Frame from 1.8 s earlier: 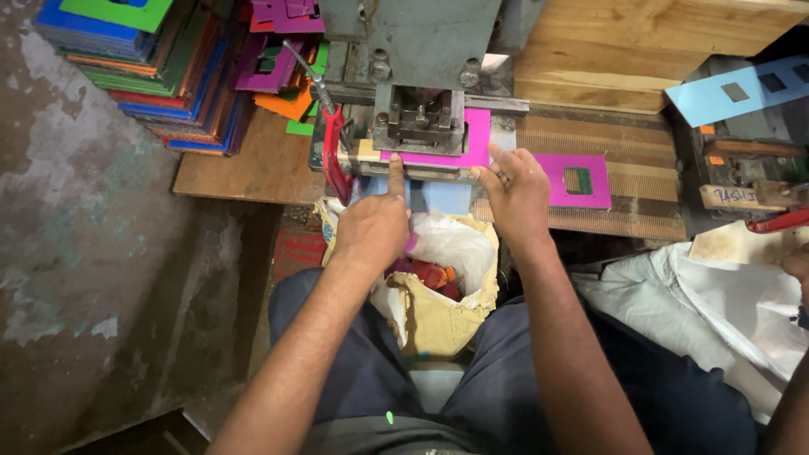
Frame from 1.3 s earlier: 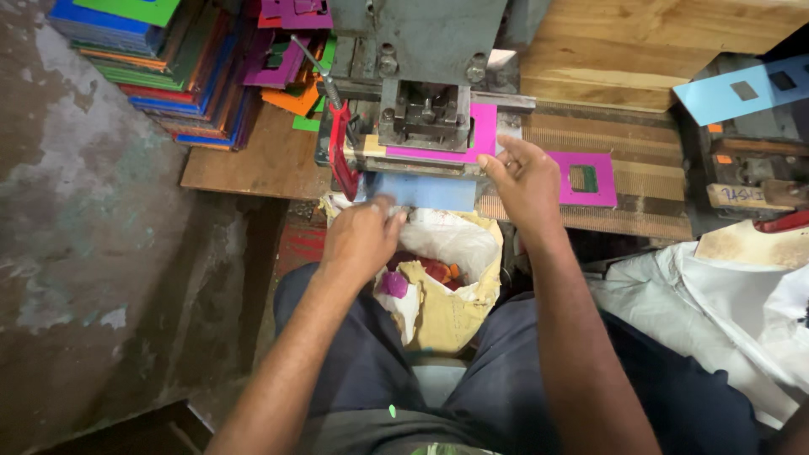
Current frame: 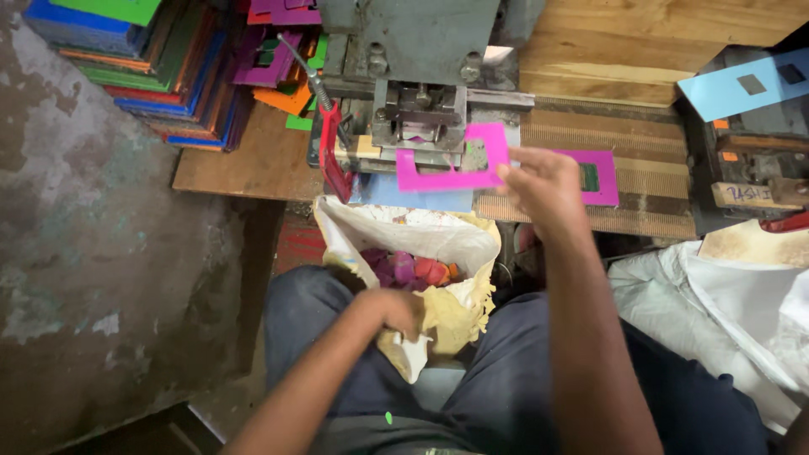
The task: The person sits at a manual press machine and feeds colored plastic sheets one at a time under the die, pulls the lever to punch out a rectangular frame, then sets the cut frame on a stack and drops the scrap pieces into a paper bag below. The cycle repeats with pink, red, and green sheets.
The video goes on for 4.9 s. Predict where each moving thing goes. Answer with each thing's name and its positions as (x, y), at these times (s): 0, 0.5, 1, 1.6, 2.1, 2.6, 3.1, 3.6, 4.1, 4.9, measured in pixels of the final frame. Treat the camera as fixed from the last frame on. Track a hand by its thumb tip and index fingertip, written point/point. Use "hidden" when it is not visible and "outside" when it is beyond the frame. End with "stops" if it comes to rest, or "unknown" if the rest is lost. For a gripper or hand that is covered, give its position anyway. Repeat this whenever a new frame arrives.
pink plastic sheet: (453, 158) (417, 240) (233, 181) outside outside stops
pink plastic sheet: (582, 176) (582, 176) (573, 175) (578, 178) (592, 147) (517, 142) (507, 139) stops
left hand: (412, 343)/(413, 333) (362, 262)/(369, 271) (196, 231)/(206, 232) outside (268, 83)/(270, 81) (462, 219)/(463, 171) (451, 208)/(457, 160) (450, 213)/(457, 160) (460, 224)/(452, 161) (464, 226)/(452, 160)
right hand: (501, 169)/(506, 149) (485, 235)/(476, 202) (604, 174)/(639, 176) (605, 188)/(623, 198) (646, 173)/(640, 165) (565, 157)/(557, 150) (543, 175)/(556, 146) (545, 173)/(558, 147) (543, 171)/(555, 150) (541, 173)/(556, 156)

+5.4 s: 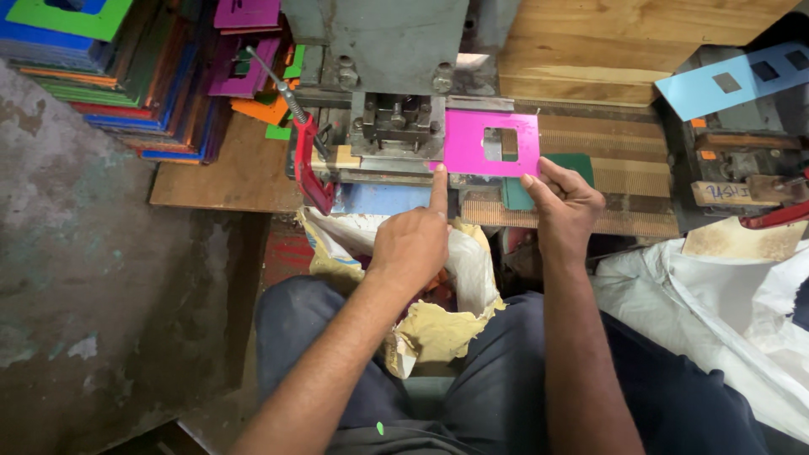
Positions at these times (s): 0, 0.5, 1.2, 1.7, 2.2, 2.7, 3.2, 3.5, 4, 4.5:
pink plastic sheet: (487, 143) (457, 140) (420, 144) (418, 145) (416, 145) (417, 146) (418, 145) (417, 145) (420, 146) (384, 262)
left hand: (449, 232)/(433, 167) (434, 231)/(401, 168) (407, 217)/(365, 164) (406, 219)/(364, 165) (405, 221)/(364, 164) (400, 226)/(368, 168) (395, 269)/(384, 245) (397, 273)/(387, 252) (396, 255)/(384, 240) (327, 288)/(333, 284)
right hand: (525, 178)/(537, 159) (496, 174)/(508, 157) (457, 173)/(474, 159) (458, 172)/(475, 158) (459, 173)/(474, 157) (467, 157)/(488, 137) (459, 152)/(468, 136) (462, 151)/(471, 134) (466, 157)/(475, 139) (549, 194)/(551, 187)

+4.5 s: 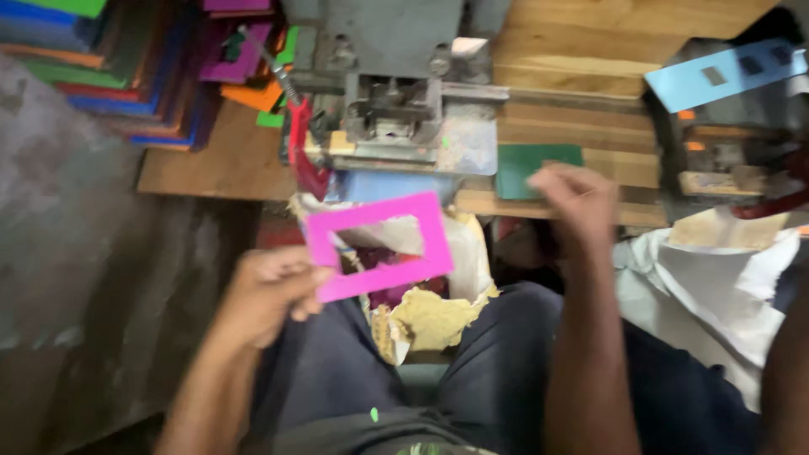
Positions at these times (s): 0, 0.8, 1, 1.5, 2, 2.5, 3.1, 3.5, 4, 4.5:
pink plastic sheet: (379, 246) outside outside outside stops
dark green plastic sheet: (540, 171) (559, 173) (564, 175) (600, 149) (496, 142) (474, 131) (418, 130) stops
left hand: (322, 274)/(327, 270) (250, 6)/(253, 12) outside outside/(265, 10) (391, 198)/(389, 166) (420, 204)/(425, 156) (385, 211)/(365, 150) stops
right hand: (541, 182)/(543, 176) (592, 181)/(605, 190) (599, 181)/(601, 191) (639, 169)/(633, 178) (544, 160)/(538, 154) (507, 162)/(521, 135) (448, 161)/(469, 136) stops

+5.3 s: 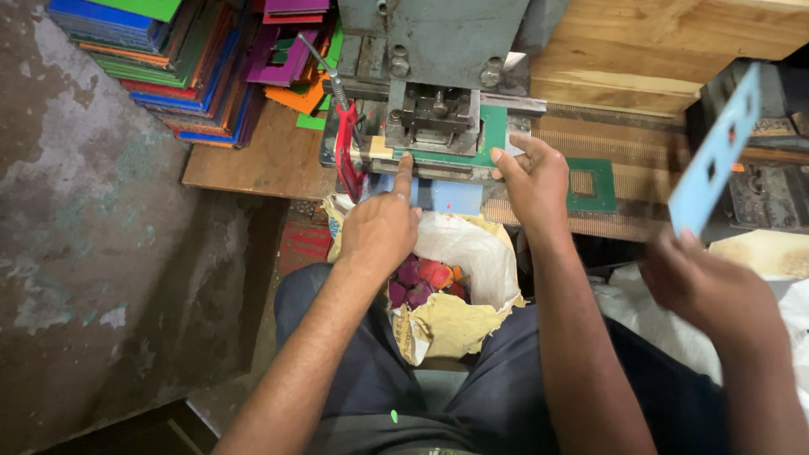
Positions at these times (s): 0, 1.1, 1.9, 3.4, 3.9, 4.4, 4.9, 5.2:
dark green plastic sheet: (453, 138) (417, 253) (268, 63) (291, 0) stops
dark green plastic sheet: (575, 183) (575, 183) (577, 184) (520, 144) stops
left hand: (417, 214)/(401, 154) (369, 253)/(366, 258) (228, 94)/(231, 105) (457, 213)/(463, 164) (455, 217)/(463, 163) (451, 221)/(460, 161) stops
right hand: (495, 154)/(513, 136) (552, 211)/(549, 209) (603, 184)/(621, 186) (554, 171)/(571, 148) (548, 177)/(570, 146) stops

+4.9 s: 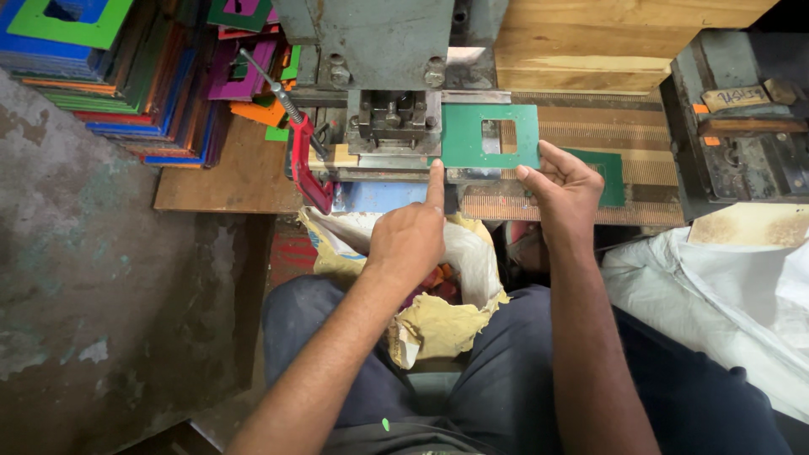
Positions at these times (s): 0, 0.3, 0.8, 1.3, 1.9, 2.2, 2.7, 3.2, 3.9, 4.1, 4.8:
dark green plastic sheet: (489, 136) (490, 137) (489, 137) (488, 137) (419, 139) stops
left hand: (429, 224)/(428, 162) (428, 226)/(427, 162) (432, 224)/(427, 162) (432, 224)/(425, 162) (395, 219)/(364, 161) (402, 215)/(360, 163) (388, 219)/(359, 163) (391, 217)/(361, 161) (376, 223)/(361, 171) (381, 275)/(372, 240) (390, 304)/(378, 293)
right hand: (520, 169)/(538, 140) (521, 168)/(537, 139) (521, 169)/(536, 138) (517, 171)/(535, 141) (461, 170)/(476, 150) (457, 170)/(472, 150) (455, 171)/(470, 150) (456, 170)/(472, 148) (458, 165)/(475, 146) (470, 148)/(486, 133) (460, 143)/(476, 125)

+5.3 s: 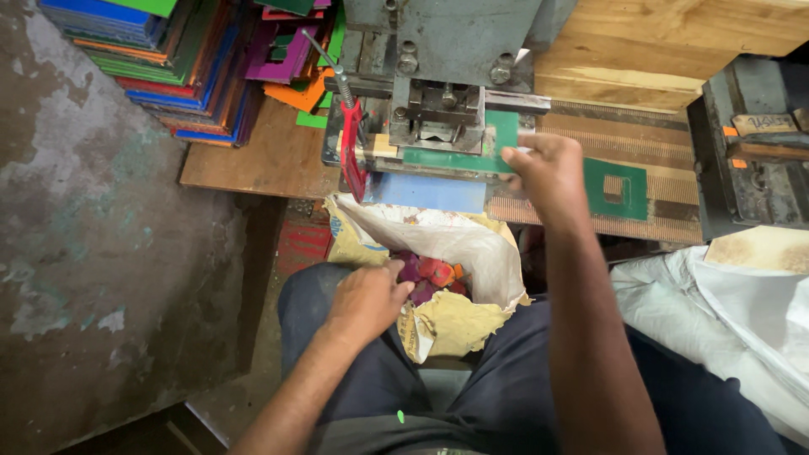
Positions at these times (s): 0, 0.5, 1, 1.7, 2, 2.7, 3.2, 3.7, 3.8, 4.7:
dark green plastic sheet: (463, 142) (408, 276) (256, 65) outside stops
dark green plastic sheet: (604, 188) (604, 188) (603, 189) (621, 145) (548, 152) (515, 139) (456, 134) (450, 141) (452, 139) (455, 135)
left hand: (411, 285)/(401, 268) (361, 267)/(372, 271) (220, 110)/(236, 113) (229, 91)/(239, 97) (477, 207)/(477, 170) (461, 211)/(464, 167) (426, 209)/(402, 160) (429, 208)/(397, 160) (428, 207)/(397, 160) (435, 242)/(411, 194)
right hand: (504, 154)/(505, 142) (547, 211)/(541, 209) (626, 198)/(648, 202) (666, 177)/(663, 162) (597, 170)/(593, 154) (549, 173)/(560, 145) (488, 169)/(508, 145) (482, 171)/(505, 147) (484, 171)/(505, 146) (497, 158)/(511, 141)

